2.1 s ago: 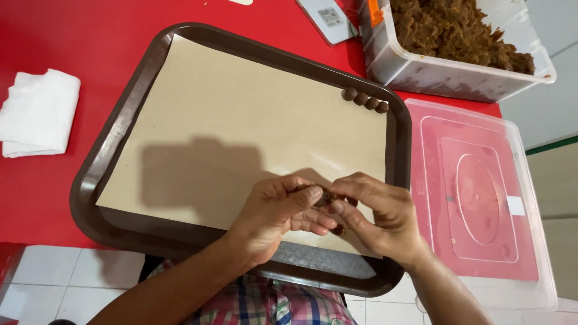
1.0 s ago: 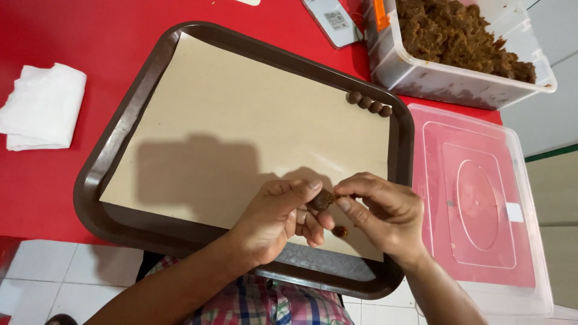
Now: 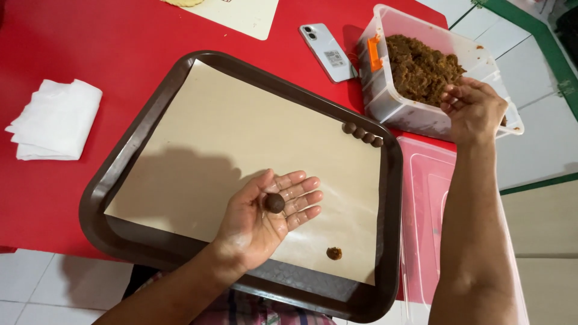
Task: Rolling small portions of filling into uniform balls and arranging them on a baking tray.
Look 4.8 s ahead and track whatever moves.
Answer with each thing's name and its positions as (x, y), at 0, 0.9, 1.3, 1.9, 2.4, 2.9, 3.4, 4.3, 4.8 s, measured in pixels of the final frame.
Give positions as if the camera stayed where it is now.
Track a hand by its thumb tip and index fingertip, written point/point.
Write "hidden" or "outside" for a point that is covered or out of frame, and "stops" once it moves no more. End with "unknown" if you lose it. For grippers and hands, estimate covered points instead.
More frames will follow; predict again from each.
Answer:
brown filling ball: (275, 203) hidden hidden hidden hidden hidden hidden (272, 213) (373, 161)
left hand: (270, 171)/(305, 177) (262, 163)/(304, 153) (247, 236)/(241, 163) (263, 191)/(276, 169) (238, 245)/(221, 195) (258, 162)/(296, 150) (262, 167)/(270, 170) (265, 161)/(309, 166) (258, 167)/(297, 169)
right hand: (457, 92)/(459, 82) (241, 262)/(203, 188) (245, 312)/(198, 228) (236, 274)/(201, 183) (268, 235)/(234, 153) (255, 241)/(226, 160) (260, 282)/(213, 195) (319, 185)/(313, 158) (367, 168)/(366, 157)

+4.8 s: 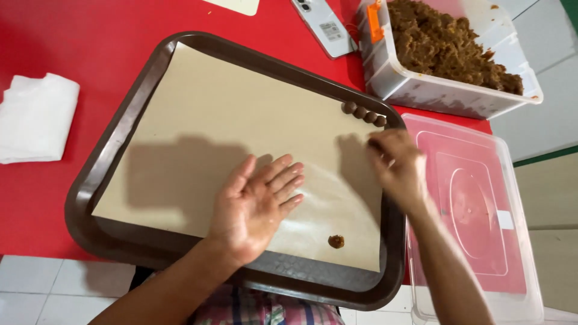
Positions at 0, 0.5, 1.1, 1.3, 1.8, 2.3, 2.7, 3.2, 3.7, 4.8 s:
brown filling ball: (374, 144) (391, 122) (392, 121) (393, 121) (396, 122) (396, 122) (390, 122) (390, 123) (379, 140) (357, 216)
brown filling ball: (349, 107) (349, 107) (349, 107) (349, 107) (338, 120) (302, 178) (271, 197) (289, 185) (302, 190) (327, 208)
left hand: (250, 159)/(292, 158) (239, 163)/(281, 172) (242, 167)/(279, 176) (242, 168)/(279, 177) (245, 168)/(279, 176) (271, 175)/(284, 176) (269, 183)/(279, 185) (281, 173)/(298, 182) (291, 178)/(309, 176) (320, 200)/(325, 196)
right hand: (369, 151)/(367, 140) (398, 133)/(392, 112) (392, 128)/(387, 108) (361, 127)/(359, 100) (339, 128)/(340, 108) (302, 189)/(295, 160) (392, 130)/(386, 106) (389, 130)/(395, 119) (379, 147)/(375, 132) (335, 214)/(332, 202)

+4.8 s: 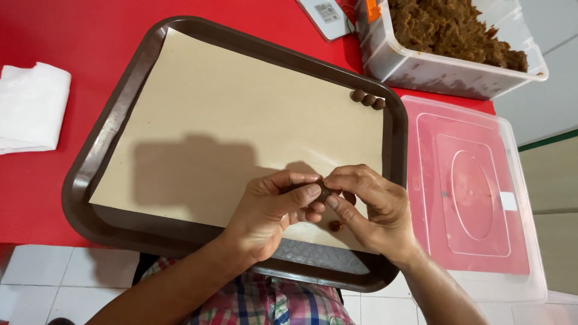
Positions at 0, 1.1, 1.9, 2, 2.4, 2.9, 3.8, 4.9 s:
brown filling ball: (349, 198) (315, 196) (310, 191) (310, 189) (309, 198) (316, 204) (314, 201) (310, 199)
brown filling ball: (320, 191) (295, 205) (297, 204) (296, 203) hidden hidden hidden hidden
left hand: (313, 184)/(318, 181) (313, 181)/(318, 195) (310, 175)/(313, 193) (308, 176)/(310, 195) (312, 184)/(314, 202) (315, 190)/(318, 208) (315, 188)/(314, 210) (310, 182)/(314, 204)
right hand: (328, 197)/(324, 185) (325, 198)/(319, 192) (322, 199)/(320, 199) (319, 199)/(319, 197) (319, 200)/(316, 197) (321, 205)/(319, 201) (322, 199)/(322, 207) (322, 201)/(317, 200)

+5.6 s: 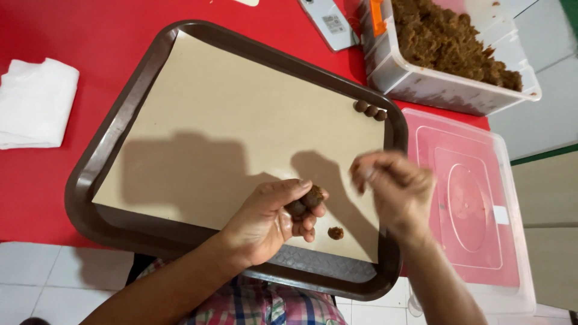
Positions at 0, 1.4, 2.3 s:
brown filling ball: (312, 196) (275, 192) hidden
left hand: (309, 181)/(317, 200) (238, 166)/(238, 145) (228, 135)/(283, 119)
right hand: (361, 163)/(360, 163) (271, 200)/(266, 187) (237, 215)/(213, 137)

